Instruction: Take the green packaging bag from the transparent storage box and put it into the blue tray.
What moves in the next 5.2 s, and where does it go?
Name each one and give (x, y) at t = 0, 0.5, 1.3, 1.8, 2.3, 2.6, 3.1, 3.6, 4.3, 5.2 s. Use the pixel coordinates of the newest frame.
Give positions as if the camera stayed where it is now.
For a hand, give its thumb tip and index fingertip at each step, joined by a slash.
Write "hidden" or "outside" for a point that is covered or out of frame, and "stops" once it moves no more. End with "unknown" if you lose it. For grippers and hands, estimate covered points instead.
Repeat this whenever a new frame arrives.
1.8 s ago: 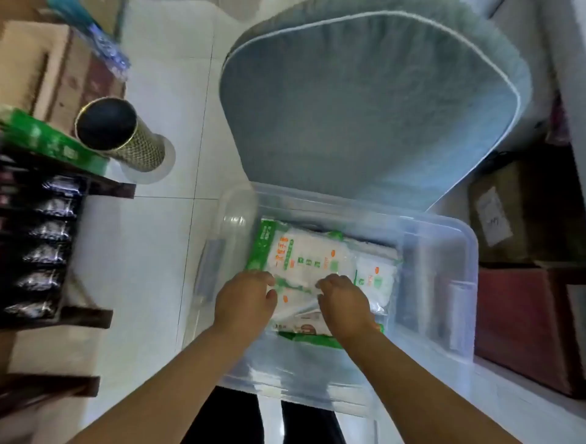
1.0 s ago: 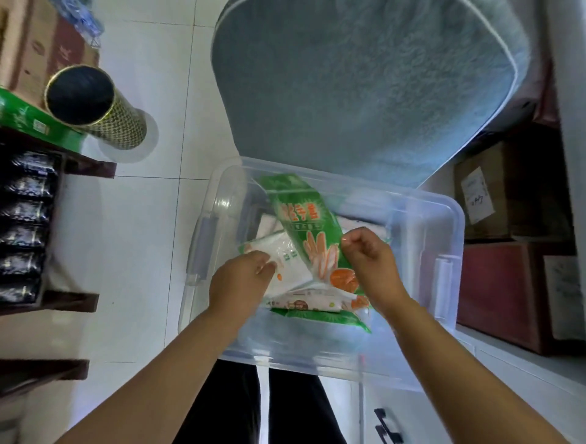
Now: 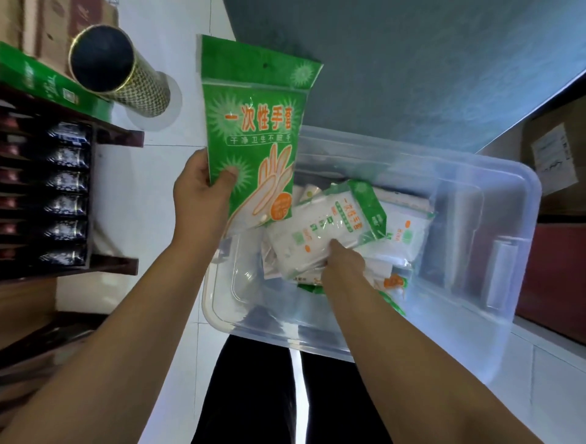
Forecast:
green disposable glove packet: (325, 229) (370, 220) hidden hidden hidden hidden hidden hidden hidden hidden
green disposable glove packet: (255, 137) (322, 190) hidden hidden hidden hidden hidden hidden hidden hidden
left hand: (233, 167)/(233, 151) (306, 214)/(318, 197) unknown
right hand: (330, 239)/(329, 249) (355, 225)/(370, 235) unknown

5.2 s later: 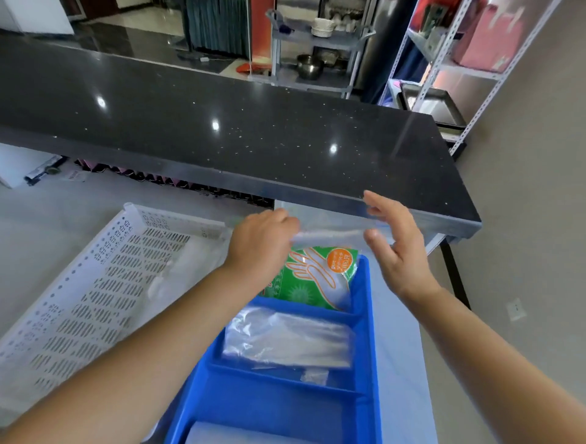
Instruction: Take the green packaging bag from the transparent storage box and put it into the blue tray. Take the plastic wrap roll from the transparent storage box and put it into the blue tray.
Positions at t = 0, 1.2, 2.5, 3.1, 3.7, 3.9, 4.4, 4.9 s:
green disposable glove packet: (309, 276) (295, 258) (305, 264) (299, 259) stops
green disposable glove packet: hidden (302, 235) (314, 239) (307, 239) stops
loose clear plastic gloves: (316, 236) (284, 285) (302, 291) (282, 284) (306, 283) stops
left hand: (280, 246)/(286, 239) (236, 288)/(248, 264) (282, 251)/(287, 225) (247, 296)/(248, 289) (173, 343)/(183, 319) outside/(50, 413) outside outside
right hand: (365, 225)/(361, 198) (325, 307)/(320, 267) (363, 240)/(352, 237) (323, 301)/(317, 297) (257, 317)/(248, 313) (122, 391)/(115, 390) outside outside

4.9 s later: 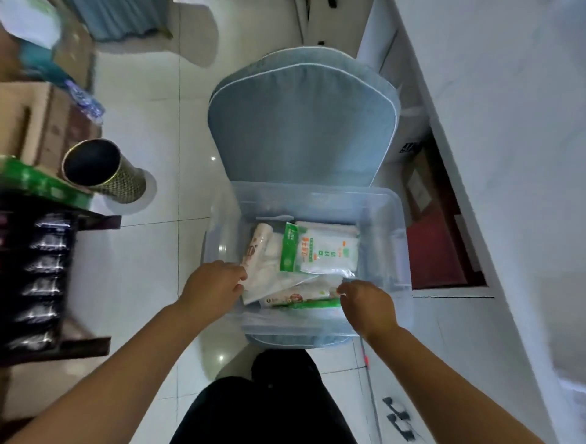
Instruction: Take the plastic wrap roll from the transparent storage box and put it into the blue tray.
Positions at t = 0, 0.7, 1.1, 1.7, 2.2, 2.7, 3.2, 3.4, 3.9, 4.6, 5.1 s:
labelled plastic wrap roll: (298, 296) (296, 291) (295, 291) (313, 282) (444, 330) hidden hidden outside outside stops
labelled plastic wrap roll: (255, 249) (255, 248) (257, 243) (270, 247) (375, 246) outside hidden hidden hidden hidden hidden
left hand: (243, 281)/(247, 273) (262, 272)/(260, 265) (260, 268)/(250, 245) (261, 271)/(254, 253) (337, 284)/(352, 248) outside outside outside outside outside outside
right hand: (346, 294)/(336, 290) (315, 297)/(324, 279) (314, 299)/(320, 283) (330, 290)/(337, 276) (473, 355)/(494, 343) unknown

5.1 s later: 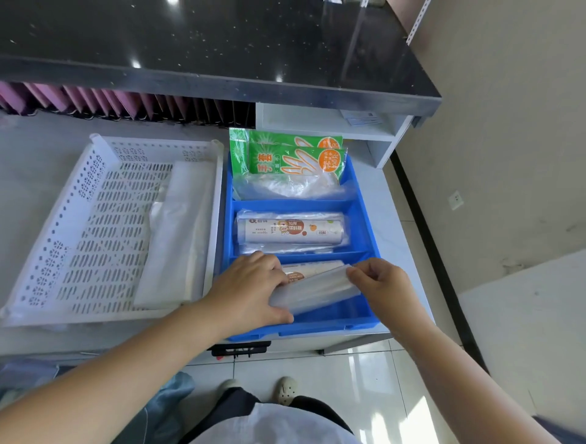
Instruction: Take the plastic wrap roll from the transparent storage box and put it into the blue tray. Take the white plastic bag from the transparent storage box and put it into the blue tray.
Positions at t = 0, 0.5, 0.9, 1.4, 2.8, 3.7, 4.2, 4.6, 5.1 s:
labelled plastic wrap roll: (290, 230) (290, 230) (274, 223) (278, 296) (304, 314) stops
plain translucent plastic roll: (307, 290) (278, 214) (233, 191) (246, 186) (302, 285) (284, 281) stops
left hand: (295, 317)/(290, 283) (257, 241)/(250, 210) (217, 217)/(207, 191) (229, 214)/(219, 185) (290, 298)/(291, 259) outside outside outside outside
right hand: (348, 268)/(352, 281) (333, 216)/(331, 219) (289, 239)/(289, 212) (302, 309)/(293, 275) (327, 301)/(327, 266) (33, 387)/(6, 407) outside outside outside

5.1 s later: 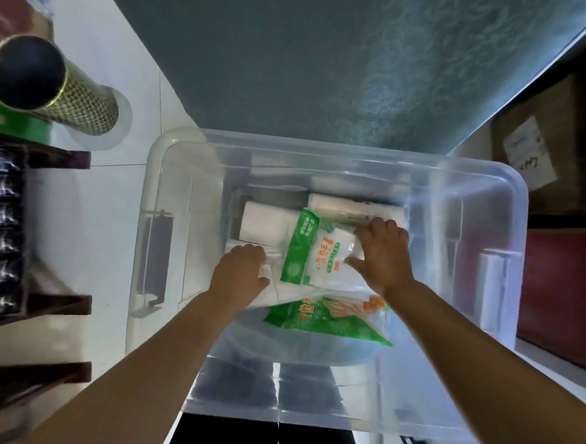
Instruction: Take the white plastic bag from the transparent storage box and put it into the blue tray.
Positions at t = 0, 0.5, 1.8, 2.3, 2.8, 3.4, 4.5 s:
green and white glove packet: (330, 254) (313, 309) (330, 342) (330, 342) hidden hidden hidden
banded bundle of white plastic bags: (273, 282) (280, 264) (359, 300) hidden hidden hidden hidden
left hand: (267, 276)/(263, 261) (263, 277)/(261, 280) (354, 270)/(341, 238) unknown
right hand: (350, 261)/(361, 235) (326, 344)/(342, 317) (399, 273)/(393, 297) unknown

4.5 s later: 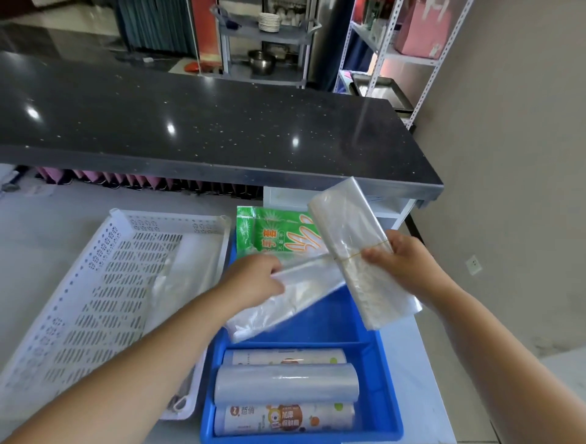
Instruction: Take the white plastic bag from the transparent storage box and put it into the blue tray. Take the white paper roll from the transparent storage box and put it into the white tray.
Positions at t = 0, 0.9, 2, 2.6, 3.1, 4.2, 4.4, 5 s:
banded bundle of white plastic bags: (363, 254) (278, 317) (290, 320) (290, 320) (290, 320) (290, 320) hidden hidden
stack of clear plastic bags: (284, 296) (183, 222) (267, 255) (297, 307) (291, 316) (283, 318) (267, 316) (267, 316)
left hand: (280, 288)/(276, 287) (174, 222)/(166, 224) (249, 248)/(247, 248) (263, 301)/(265, 294) (244, 302)/(256, 295) (243, 323)/(250, 305) (207, 313)/(211, 303) outside
right hand: (361, 250)/(366, 249) (284, 315)/(282, 290) (345, 245)/(347, 227) (334, 305)/(334, 296) (323, 321)/(322, 293) (317, 333)/(311, 303) (287, 315)/(284, 296) outside

